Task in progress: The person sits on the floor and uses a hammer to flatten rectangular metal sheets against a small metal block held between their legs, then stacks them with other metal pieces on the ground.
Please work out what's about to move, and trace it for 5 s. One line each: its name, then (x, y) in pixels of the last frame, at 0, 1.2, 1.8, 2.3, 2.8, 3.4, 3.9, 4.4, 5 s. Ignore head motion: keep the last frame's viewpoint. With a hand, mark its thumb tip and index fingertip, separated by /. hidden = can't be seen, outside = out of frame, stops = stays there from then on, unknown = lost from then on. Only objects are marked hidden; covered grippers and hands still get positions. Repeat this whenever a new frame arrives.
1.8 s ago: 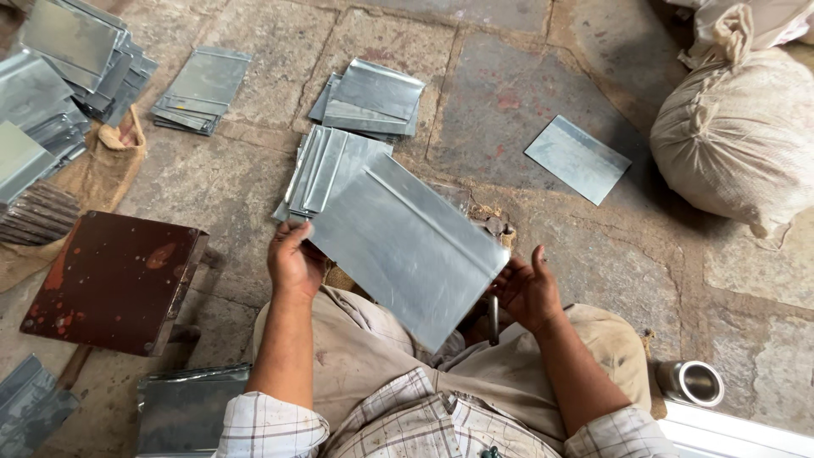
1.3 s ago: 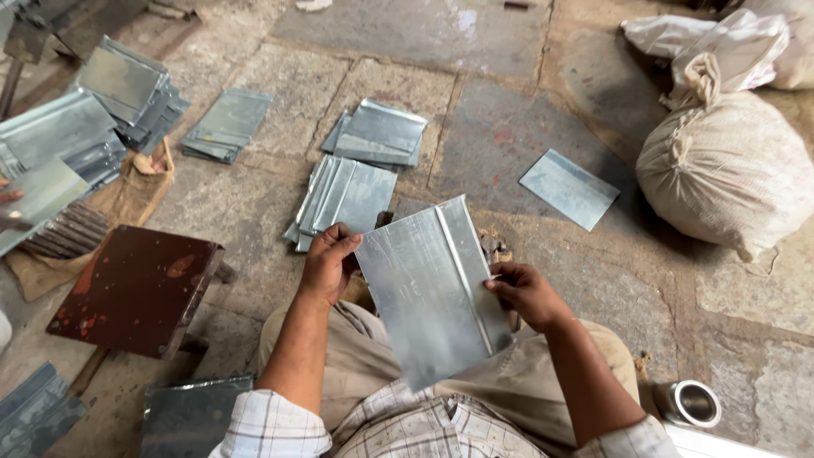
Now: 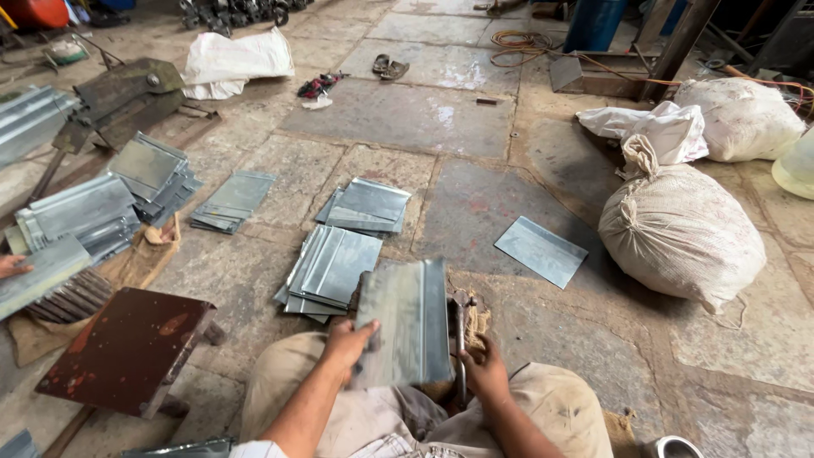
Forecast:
ridged rectangular metal sheet: (402, 323) (381, 294) (384, 285) (386, 284) (390, 286) (394, 293) (393, 295) (395, 297) (398, 307)
ball-peen hammer: (460, 341) (483, 340) (636, 253) (481, 288) (527, 316) (711, 323) (524, 243) (470, 333) (697, 381)
left hand: (377, 323)/(376, 331) (357, 301)/(345, 304) (365, 292)/(352, 295) (369, 290)/(355, 292) (372, 291)/(360, 292) (373, 296)/(361, 294) (378, 297)/(361, 296) (379, 298)/(359, 297) (382, 305)/(362, 304)
right hand: (462, 342)/(474, 326) (473, 346)/(479, 349) (567, 284)/(578, 281) (488, 327)/(493, 323) (505, 327)/(503, 323) (531, 292)/(539, 285) (520, 300)/(524, 300) (486, 350)/(489, 346) (506, 321)/(513, 316)

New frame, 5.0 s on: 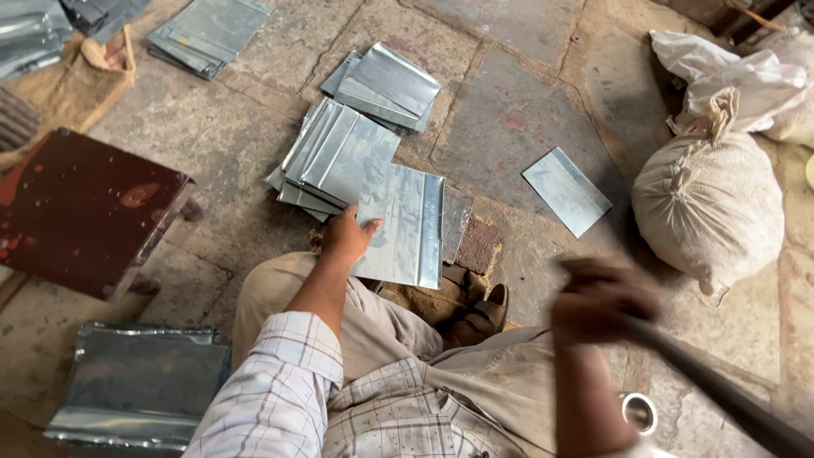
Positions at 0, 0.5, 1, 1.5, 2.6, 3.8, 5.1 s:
ball-peen hammer: (700, 375) (735, 207) (489, 243) (753, 348) (495, 234) (800, 288) (520, 186)
left hand: (381, 219)/(356, 212) (377, 222)/(354, 213) (383, 219)/(351, 203) (384, 224)/(354, 200) (384, 232)/(355, 206) (386, 230)/(359, 202) (390, 231)/(369, 201)
right hand: (519, 271)/(528, 268) (663, 248)/(635, 247) (487, 281)/(494, 277) (574, 260)/(582, 260) (491, 281)/(496, 278) (617, 256)/(628, 255) (528, 237)/(538, 219)

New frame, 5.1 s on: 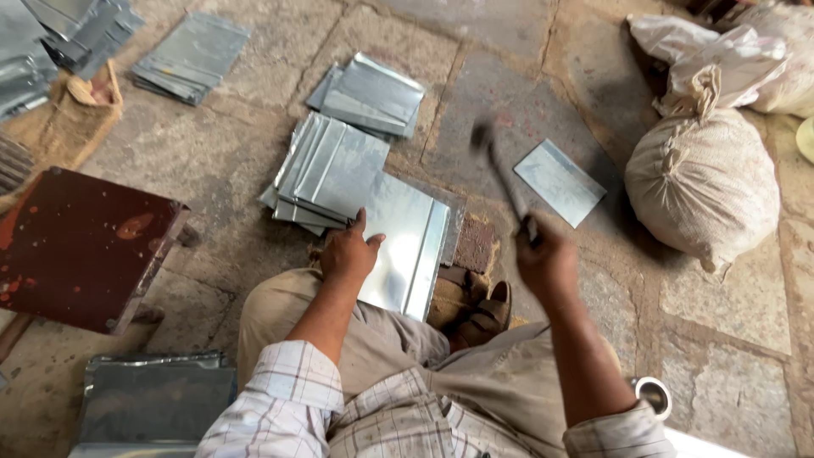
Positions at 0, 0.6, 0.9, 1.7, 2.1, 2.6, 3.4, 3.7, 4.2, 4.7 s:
ridged rectangular metal sheet: (399, 246) (399, 245) (401, 248) (397, 248) (396, 249) (395, 248) (430, 226) (400, 229) (399, 216) (382, 198)
ball-peen hammer: (507, 184) (488, 219) (544, 175) (516, 211) (555, 179) (483, 241) (486, 286) (483, 280) (493, 277) (662, 219)
left hand: (384, 238)/(362, 211) (385, 239)/(363, 211) (384, 239)/(362, 212) (379, 240)/(356, 216) (378, 242)/(357, 220) (376, 238)/(349, 215) (376, 224)/(381, 221) (328, 222)/(316, 220) (365, 220)/(357, 225) (371, 212)/(343, 209)
right hand: (519, 234)/(528, 216) (500, 259)/(506, 240) (527, 231)/(543, 212) (503, 253)/(505, 254) (550, 230)/(544, 227) (484, 271)/(486, 276) (478, 291)/(473, 298) (477, 289)/(473, 291) (487, 291)/(485, 288) (584, 257)/(589, 245)

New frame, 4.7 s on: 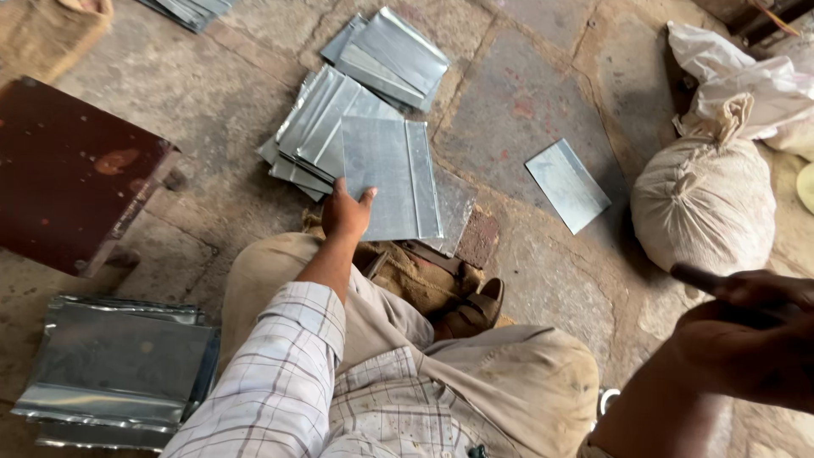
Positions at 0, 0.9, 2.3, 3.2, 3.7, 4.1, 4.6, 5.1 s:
ridged rectangular metal sheet: (390, 178) (398, 175) (404, 184) (405, 184) (406, 191) (407, 196) (405, 194) (409, 201)
ball-peen hammer: (712, 282) (535, 273) (532, 277) (504, 239) (494, 265) (670, 225) (508, 228) (490, 259)
left hand: (375, 190)/(343, 181) (383, 190)/(352, 180) (386, 195)/(353, 180) (387, 197)/(353, 179) (388, 202)/(356, 183) stops
right hand: (612, 300)/(620, 289) (512, 289)/(506, 286) (507, 289)/(509, 280) (501, 276)/(506, 280) (486, 289)/(494, 274) (636, 268)/(627, 261) (506, 264)/(518, 254) (482, 284)/(491, 270)

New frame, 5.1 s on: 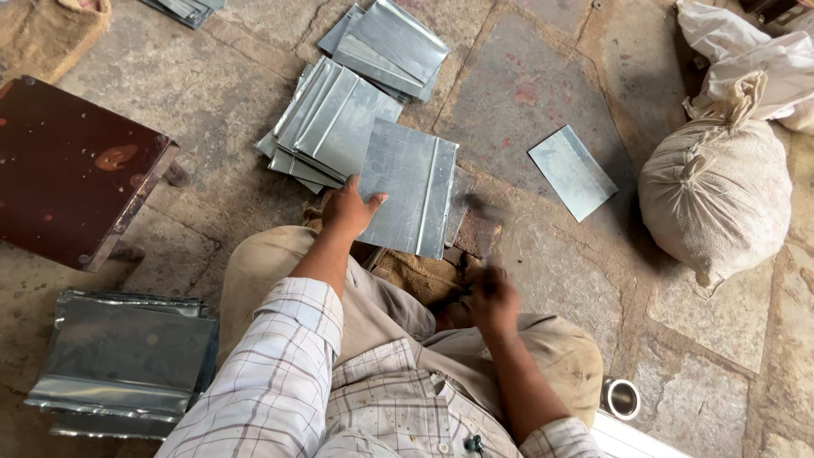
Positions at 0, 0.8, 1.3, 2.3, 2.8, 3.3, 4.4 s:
ridged rectangular metal sheet: (406, 190) (404, 191) (404, 197) (401, 199) (405, 206) stops
ball-peen hammer: (487, 242) (477, 237) (652, 283) (507, 207) (508, 252) (761, 271) (510, 216)
right hand: (481, 266)/(489, 252) (477, 267)/(483, 256) (561, 271)/(556, 265) (509, 247)/(517, 242) (513, 272)/(507, 272) (682, 272)/(695, 253) (510, 252)/(513, 244)

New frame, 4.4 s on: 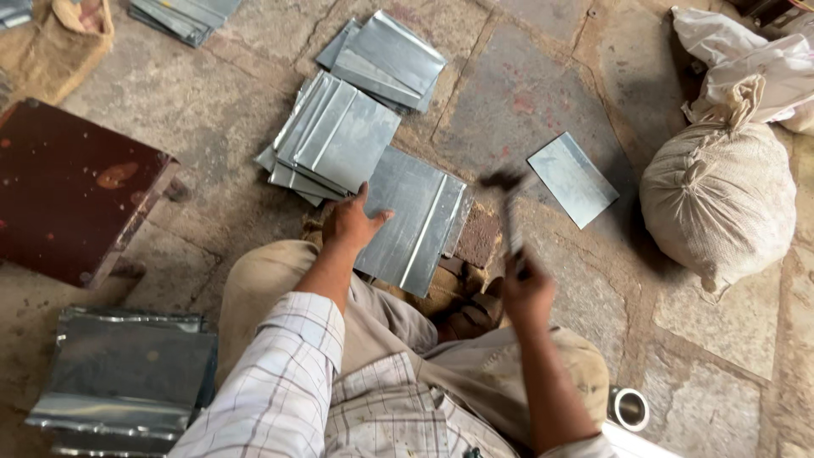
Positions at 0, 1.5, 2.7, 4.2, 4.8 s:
ball-peen hammer: (511, 223) (564, 192) (494, 230) (485, 226) (532, 204)
right hand: (512, 259)/(514, 250) (547, 240)/(549, 254) (494, 255)/(504, 240) (492, 244)/(493, 247) (517, 235)/(525, 219)

